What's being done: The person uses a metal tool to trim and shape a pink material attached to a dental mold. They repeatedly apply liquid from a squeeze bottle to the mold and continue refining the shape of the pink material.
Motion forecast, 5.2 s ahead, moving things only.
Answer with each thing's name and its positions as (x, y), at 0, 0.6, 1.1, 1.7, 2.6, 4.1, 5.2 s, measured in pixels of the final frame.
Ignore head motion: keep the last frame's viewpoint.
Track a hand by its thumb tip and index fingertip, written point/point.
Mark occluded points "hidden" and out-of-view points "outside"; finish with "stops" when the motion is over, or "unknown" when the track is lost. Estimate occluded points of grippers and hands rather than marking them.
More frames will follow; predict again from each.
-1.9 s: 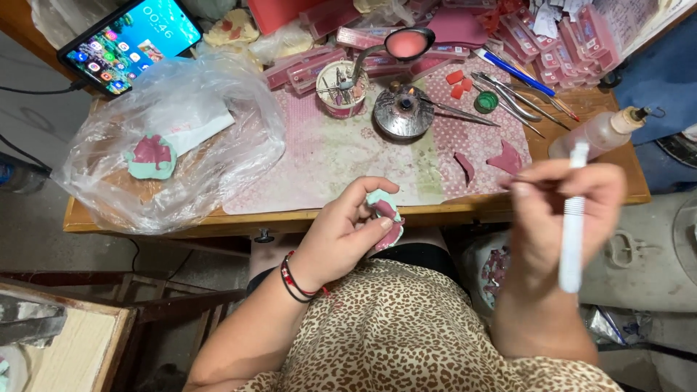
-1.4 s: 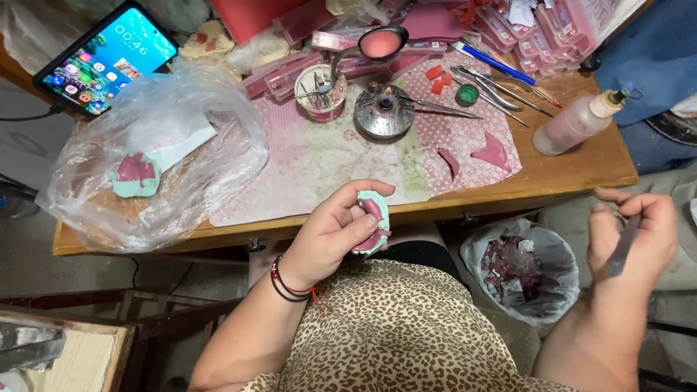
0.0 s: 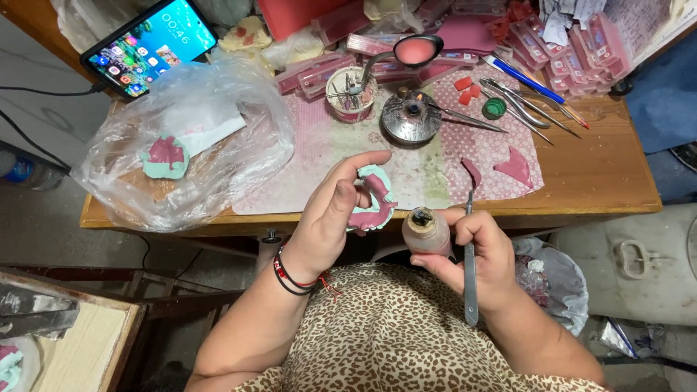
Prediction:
mint green horseshoe dental mold with pink wax: (374, 200) (375, 203) (381, 203) (381, 212) (381, 218) (372, 224) (322, 189)
metal scalpel with flat handle: (470, 256) (613, 201) (585, 251) (474, 236) (488, 255) (464, 258) (392, 202)
translucent squeeze bottle with nozzle: (427, 233) (605, 149) (596, 143) stops
left hand: (348, 177)/(383, 157) (380, 205)/(389, 166) (383, 208)/(390, 167) (386, 216)/(388, 172) (386, 220)/(384, 187) (376, 231)/(370, 206) (329, 191)/(317, 162)
right hand: (417, 255)/(465, 246) (579, 159)/(634, 171) (572, 214)/(537, 197) (437, 237)/(437, 228) (445, 247)/(450, 238) (428, 246)/(448, 249) (366, 193)/(401, 171)

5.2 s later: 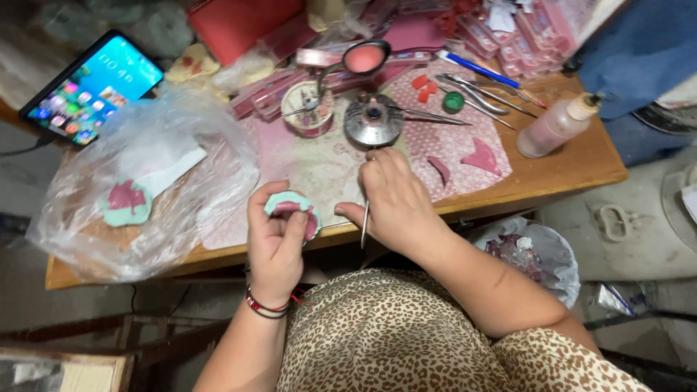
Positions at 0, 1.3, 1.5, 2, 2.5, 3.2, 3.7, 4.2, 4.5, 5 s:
mint green horseshoe dental mold with pink wax: (292, 211) (330, 216) (330, 216) (328, 214) (330, 203) (327, 204) (327, 205) (337, 223) (348, 225) (363, 226)
metal scalpel with flat handle: (365, 212) (527, 232) (596, 202) (582, 180) (449, 245) (439, 248) (445, 255) (586, 191) (592, 172) (565, 249)
translucent squeeze bottle with nozzle: (556, 125) (556, 125) (556, 125) (558, 131) (403, 216) (387, 223) (393, 231) (563, 142) (567, 131) (541, 136)
left hand: (299, 213)/(283, 185) (343, 211)/(321, 184) (339, 210)/(322, 182) (336, 207)/(324, 181) (316, 210)/(319, 176) (313, 213)/(310, 176) (311, 216)/(306, 178) (348, 226)/(346, 200) (354, 228)/(348, 189) (360, 225)/(351, 212)
right hand: (337, 208)/(369, 180) (497, 190)/(517, 210) (584, 155)/(618, 170) (546, 142)/(594, 153) (396, 238)/(442, 222) (398, 238)/(433, 235) (404, 242)/(438, 242) (551, 156)/(602, 162) (556, 146)/(606, 145) (558, 210)/(527, 195)

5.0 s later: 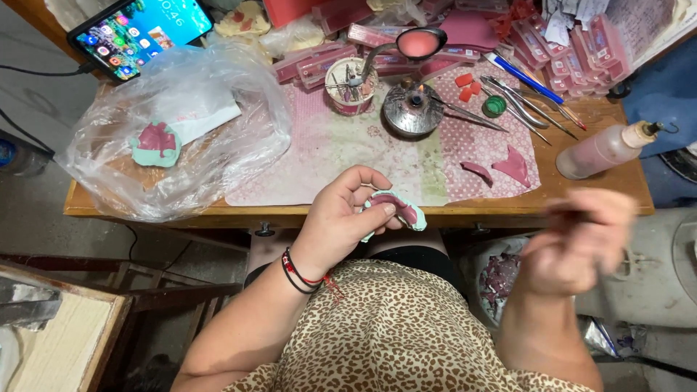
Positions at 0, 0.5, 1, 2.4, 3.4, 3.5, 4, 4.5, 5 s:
mint green horseshoe dental mold with pink wax: (395, 209) (388, 208) (384, 207) (381, 215) (375, 207) (376, 207) (379, 205) (377, 206) (377, 214)
metal scalpel with flat handle: (597, 267) (450, 269) (429, 276) (469, 253) (424, 277) (424, 277) (424, 277) (428, 277) (447, 272)
left hand: (392, 208)/(385, 193) (386, 207)/(389, 189) (381, 202)/(382, 188) (379, 214)/(383, 201) (375, 205)/(376, 192) (376, 204)/(376, 190) (377, 204)/(377, 190) (377, 206)/(376, 195) (379, 213)/(383, 201)
right hand: (598, 226)/(565, 208) (408, 239)/(414, 235) (389, 227)/(404, 245) (413, 226)/(428, 235) (384, 226)/(400, 246) (385, 225)/(400, 246) (384, 223)/(401, 246) (389, 225)/(400, 245) (397, 235)/(414, 249)

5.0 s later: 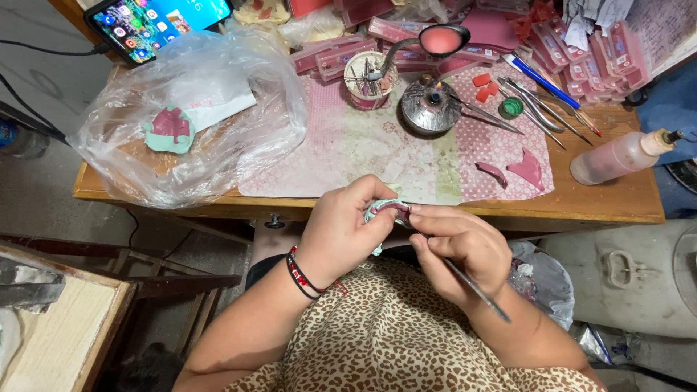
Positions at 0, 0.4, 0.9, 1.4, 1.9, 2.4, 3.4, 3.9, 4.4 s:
mint green horseshoe dental mold with pink wax: (388, 212) (385, 211) (382, 212) (383, 216) (382, 213) (384, 214) (383, 217) (383, 219) (390, 228)
metal scalpel with flat handle: (460, 273) (445, 277) (438, 278) (445, 275) (449, 272) (446, 274) (452, 271) (453, 275) (471, 269)
left hand: (391, 212)/(395, 199) (390, 214)/(394, 202) (387, 213)/(391, 201) (390, 218)/(394, 205) (388, 219)/(398, 208) (390, 218)/(400, 207) (391, 223)/(404, 211) (391, 225)/(401, 214) (396, 230)/(407, 220)
right hand: (411, 234)/(427, 249) (399, 230)/(420, 252) (397, 230)/(412, 252) (404, 234)/(416, 251) (402, 236)/(422, 251) (399, 232)/(422, 257) (404, 237)/(425, 252) (403, 240)/(423, 255) (413, 241)/(434, 252)

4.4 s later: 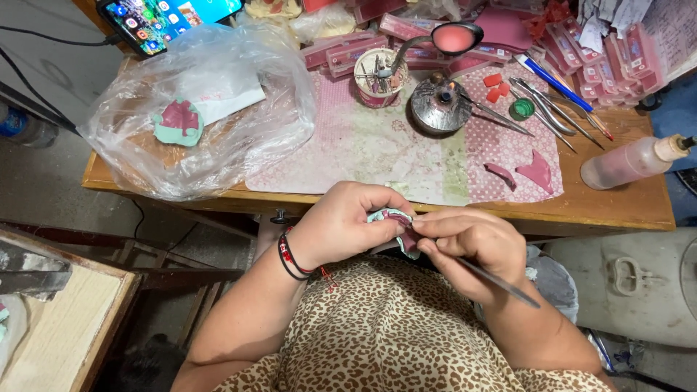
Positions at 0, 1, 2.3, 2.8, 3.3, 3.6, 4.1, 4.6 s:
mint green horseshoe dental mold with pink wax: (396, 225) (390, 225) (389, 219) (390, 225) (386, 209) stops
metal scalpel with flat handle: (477, 268) (457, 277) (450, 275) (458, 273) (432, 255) (433, 243) stops
left hand: (402, 227)/(413, 218) (396, 228)/(409, 218) (393, 224)/(409, 214) (396, 229)/(408, 218) (397, 213)/(403, 199) (393, 206)/(397, 195) stops
right hand: (420, 238)/(441, 250) (409, 238)/(428, 259) (401, 239)/(424, 258) (407, 241)/(427, 256) (400, 216)/(411, 235) (405, 210)/(432, 229) stops

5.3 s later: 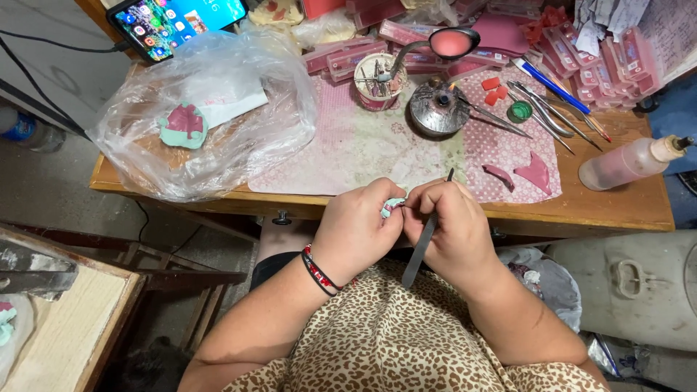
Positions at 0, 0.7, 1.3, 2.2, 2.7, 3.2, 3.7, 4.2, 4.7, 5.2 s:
mint green horseshoe dental mold with pink wax: (393, 206) (399, 208) (418, 226) (401, 220) (406, 219) (401, 184) (367, 156) stops
metal scalpel with flat handle: (427, 231) (541, 248) (552, 290) (462, 275) (473, 261) (464, 252) (523, 217) (523, 252) (508, 246) (539, 231)
narrow curved pink wax strip: (500, 175) (500, 175) (500, 175) (500, 175) (500, 175) (500, 175) (499, 174) (465, 192) (444, 203) (449, 201)
left hand: (399, 208)/(400, 196) (398, 204)/(400, 199) (421, 228)/(426, 206) (412, 214)/(411, 182) (398, 199)/(407, 154) (396, 213)/(392, 172) (353, 169)/(357, 140) (459, 222)/(460, 203) (446, 221)/(445, 228) (440, 219)/(438, 219)
right hand: (406, 204)/(427, 216) (522, 214)/(564, 216) (512, 258)/(544, 265) (408, 246)/(454, 248) (424, 233)/(463, 236) (431, 221)/(462, 226) (514, 181)/(526, 213) (474, 212)/(491, 240) (486, 217)/(510, 238) (507, 212)/(546, 214)

